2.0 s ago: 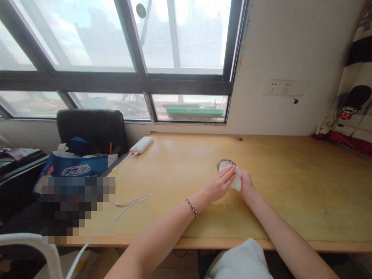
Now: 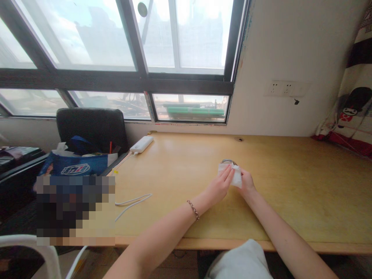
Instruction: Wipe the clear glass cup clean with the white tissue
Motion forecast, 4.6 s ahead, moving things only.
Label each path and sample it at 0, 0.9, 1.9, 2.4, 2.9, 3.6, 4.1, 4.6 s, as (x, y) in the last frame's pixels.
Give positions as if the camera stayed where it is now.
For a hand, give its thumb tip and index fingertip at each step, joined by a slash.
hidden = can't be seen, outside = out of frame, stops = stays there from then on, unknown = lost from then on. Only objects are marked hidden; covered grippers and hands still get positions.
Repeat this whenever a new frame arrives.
clear glass cup: hidden (231, 166) (221, 166) (219, 166) (219, 166) (250, 152) (269, 156) (269, 156)
white tissue: (234, 174) (225, 176) (218, 176) (217, 175) (214, 175) (219, 172) stops
left hand: (225, 183)/(235, 170) (227, 176)/(230, 174) (215, 163)/(220, 166) (214, 163)/(218, 164) (215, 163)/(219, 165) (221, 170)/(219, 165) stops

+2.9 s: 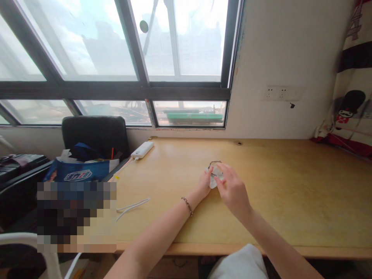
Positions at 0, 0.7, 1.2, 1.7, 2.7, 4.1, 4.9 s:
clear glass cup: (216, 170) (246, 156) (265, 159) stops
white tissue: (213, 179) (217, 176) (219, 178) (219, 177) (225, 177) (225, 177) (223, 175)
left hand: (213, 167)/(218, 169) (220, 174)/(217, 169) (219, 174)/(218, 169) (219, 174)/(219, 170) (217, 169)/(221, 172) (223, 177)/(224, 174) (217, 174)/(218, 170)

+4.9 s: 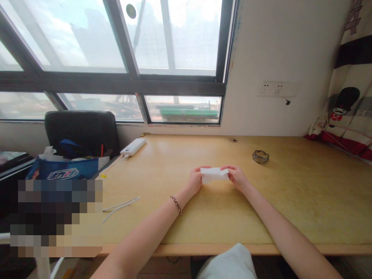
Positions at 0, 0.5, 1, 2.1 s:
white tissue: (214, 174) (217, 173) (222, 166) (221, 177)
left hand: (208, 172)/(210, 169) (206, 174)/(209, 171) (203, 169)/(204, 169) (215, 174)/(216, 180)
right hand: (225, 171)/(222, 170) (229, 166)/(226, 169) (231, 164)/(235, 163) (227, 166)/(226, 167)

